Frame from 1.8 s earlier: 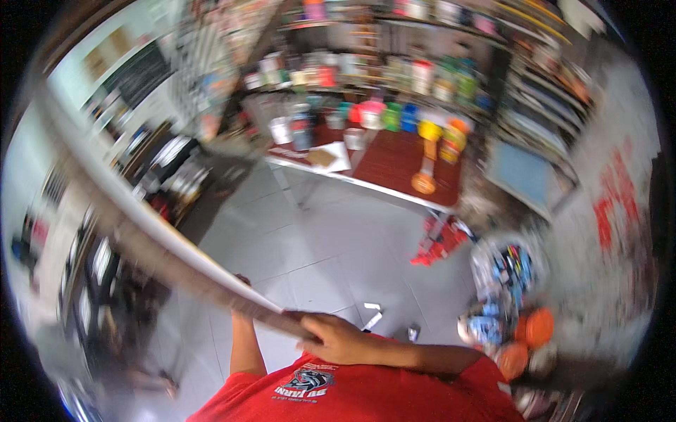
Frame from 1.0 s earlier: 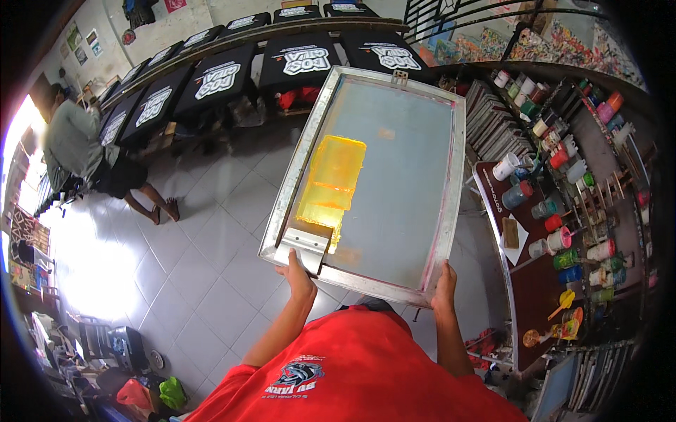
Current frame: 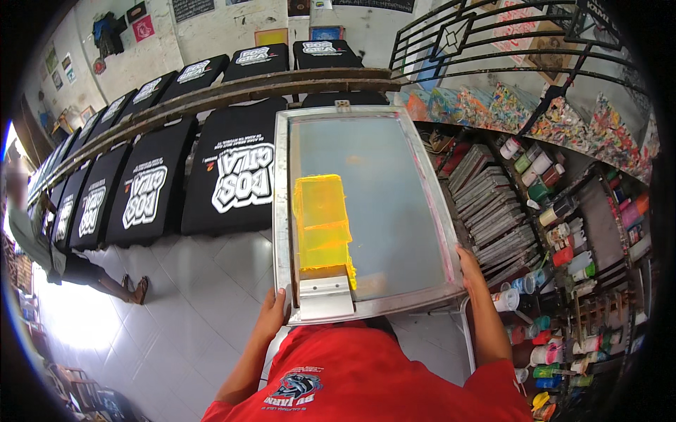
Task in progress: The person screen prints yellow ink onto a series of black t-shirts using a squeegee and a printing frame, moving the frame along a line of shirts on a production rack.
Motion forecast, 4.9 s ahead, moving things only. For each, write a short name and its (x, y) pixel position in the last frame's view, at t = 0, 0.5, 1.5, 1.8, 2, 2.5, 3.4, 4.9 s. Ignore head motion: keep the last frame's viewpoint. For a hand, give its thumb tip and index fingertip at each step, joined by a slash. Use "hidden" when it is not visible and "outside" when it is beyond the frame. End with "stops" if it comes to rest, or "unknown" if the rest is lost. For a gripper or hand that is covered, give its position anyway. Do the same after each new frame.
aluminum screen printing frame: (359, 206) (367, 155) (366, 149) (361, 151) stops
metal-handled squeegee: (324, 293) (336, 221) (344, 208) (346, 201) (346, 204) (345, 197) (342, 164) (362, 148)
left hand: (281, 290)/(279, 288) (301, 212)/(302, 223) (308, 202)/(308, 213) (309, 206)/(309, 215) (310, 206)/(313, 214) (315, 207)/(317, 213) stops
right hand: (457, 245)/(450, 247) (441, 188)/(434, 194) (437, 176)/(443, 172) (368, 226)/(360, 204) (360, 228)/(351, 210) (357, 204)/(347, 192) (353, 166)/(346, 159) (366, 149)/(365, 146)

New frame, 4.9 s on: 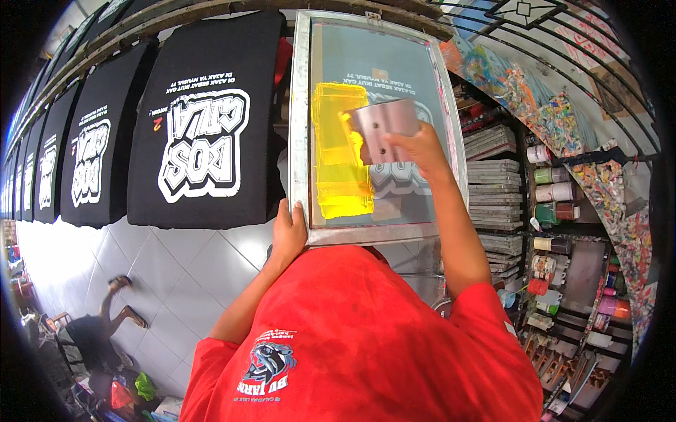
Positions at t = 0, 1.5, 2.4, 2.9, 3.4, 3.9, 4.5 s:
aluminum screen printing frame: (377, 121) (158, 209) (170, 143) (182, 137) (183, 129) stops
metal-handled squeegee: (382, 132) (260, 210) (273, 173) (298, 187) (298, 169) (309, 179) (142, 106)
left hand: (297, 204)/(295, 206) (161, 372)/(160, 360) (105, 247)/(111, 246) (118, 215)/(125, 221) (121, 204)/(127, 210) (139, 207)/(139, 207) (133, 202)/(141, 201)
right hand: (389, 137)/(388, 128) (279, 214)/(260, 192) (282, 180)/(285, 168) (305, 191)/(314, 180) (304, 172)/(310, 163) (312, 187)/(328, 172) (144, 113)/(154, 98)

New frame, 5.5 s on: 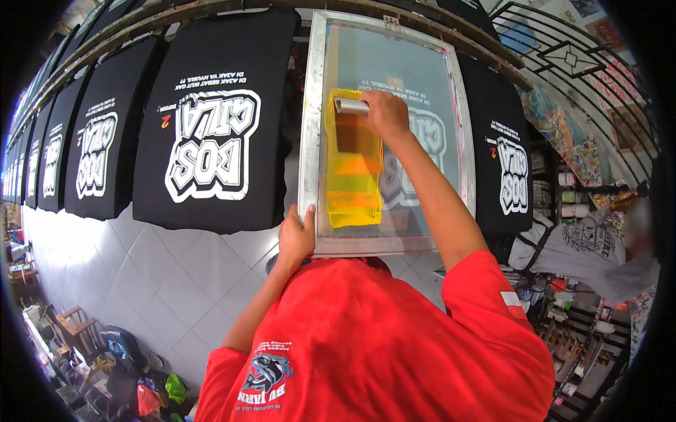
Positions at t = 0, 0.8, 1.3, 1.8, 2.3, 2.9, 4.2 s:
aluminum screen printing frame: (389, 132) (398, 139) (351, 127) (180, 128) (174, 131) (189, 128) (193, 125)
metal-handled squeegee: (354, 107) (484, 181) (460, 206) (254, 194) (282, 206) (307, 191) (163, 104)
left hand: (311, 208)/(302, 214) (308, 203)/(303, 205) (229, 209)/(229, 207) (102, 209)/(110, 207) (111, 206)/(119, 207) (127, 200)/(134, 203) (146, 202)/(148, 202)
right hand: (365, 114)/(365, 104) (492, 186)/(490, 177) (471, 214)/(466, 204) (263, 195)/(268, 182) (286, 213)/(295, 196) (311, 199)/(321, 184) (169, 109)/(172, 102)

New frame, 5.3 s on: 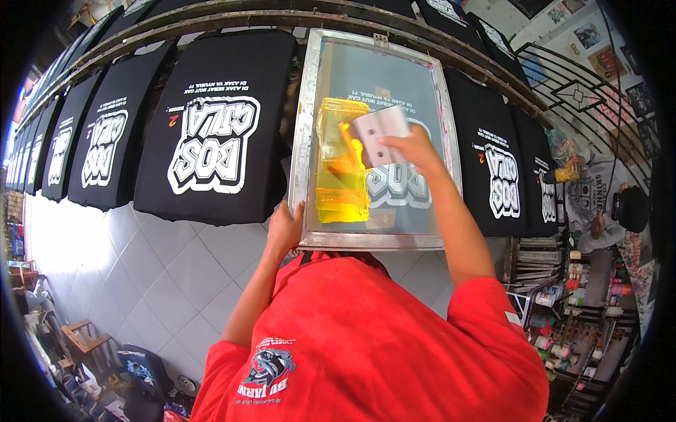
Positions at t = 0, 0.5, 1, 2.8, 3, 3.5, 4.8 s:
aluminum screen printing frame: (375, 137) (379, 141) (270, 130) (203, 128) (200, 127) (202, 128) (190, 132)
metal-handled squeegee: (377, 137) (482, 197) (377, 208) (311, 197) (311, 186) (165, 97) (169, 139)
left hand: (301, 203)/(290, 206) (295, 202)/(289, 204) (150, 203)/(154, 197) (140, 194)/(143, 197) (141, 196)/(142, 197) (149, 196)/(150, 195) (145, 193)/(148, 198)
right hand: (381, 142)/(382, 133) (491, 200)/(485, 192) (391, 213)/(389, 199) (316, 204)/(325, 190) (313, 191)/(326, 177) (170, 102)/(175, 94) (169, 146)/(177, 135)

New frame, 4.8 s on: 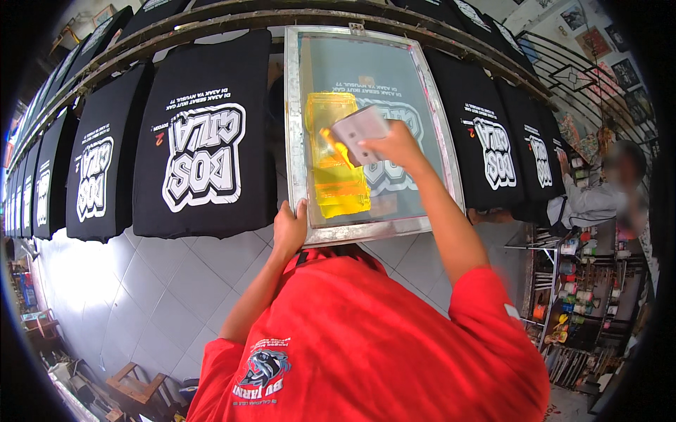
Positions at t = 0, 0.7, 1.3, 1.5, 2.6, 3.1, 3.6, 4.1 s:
aluminum screen printing frame: (368, 132) (355, 132) (183, 146) (170, 160) (183, 147) (186, 144) (187, 144) (181, 140)
metal-handled squeegee: (358, 137) (468, 183) (281, 207) (256, 211) (304, 194) (313, 193) (147, 132) (155, 148)
left hand: (303, 201)/(294, 208) (283, 202)/(276, 212) (109, 227)/(115, 224) (105, 228)/(113, 227) (129, 218)/(135, 221) (139, 220)/(141, 221) (142, 217)/(147, 220) (146, 220)/(149, 223)
right hand: (367, 145)/(367, 134) (478, 187)/(471, 180) (291, 209)/(294, 197) (261, 213)/(267, 200) (309, 201)/(313, 188) (319, 199)/(328, 186) (150, 138)/(159, 121) (163, 150)/(161, 145)

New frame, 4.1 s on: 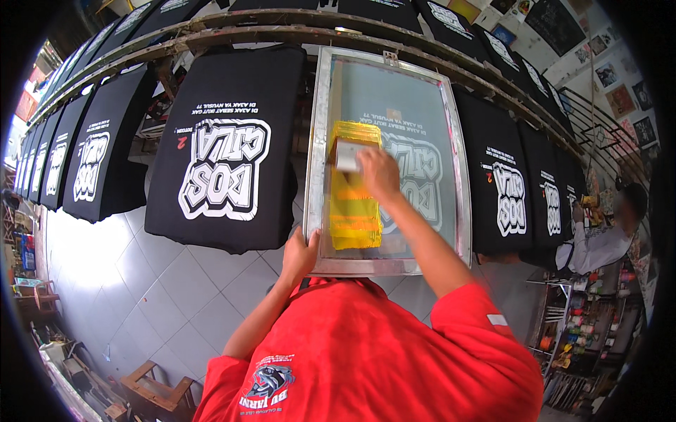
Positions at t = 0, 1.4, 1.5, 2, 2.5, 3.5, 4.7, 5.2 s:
aluminum screen printing frame: (389, 158) (391, 168) (397, 167) (366, 161) (196, 165) (202, 158) (209, 149) (211, 149)
metal-handled squeegee: (352, 155) (470, 190) (490, 208) (479, 233) (273, 236) (309, 226) (333, 221) (323, 216)
left hand: (316, 231)/(309, 233) (316, 225)/(308, 231) (316, 225)/(309, 230) (263, 233)/(261, 237) (117, 229)/(122, 226) (135, 212)/(141, 218) (153, 211)/(155, 215) (154, 211)/(156, 215)
right hand: (365, 161)/(363, 155) (480, 197)/(477, 188) (497, 213)/(493, 205) (489, 240)/(483, 227) (283, 240)/(285, 226) (315, 234)/(318, 221) (343, 232)/(343, 214) (329, 225)/(339, 212)

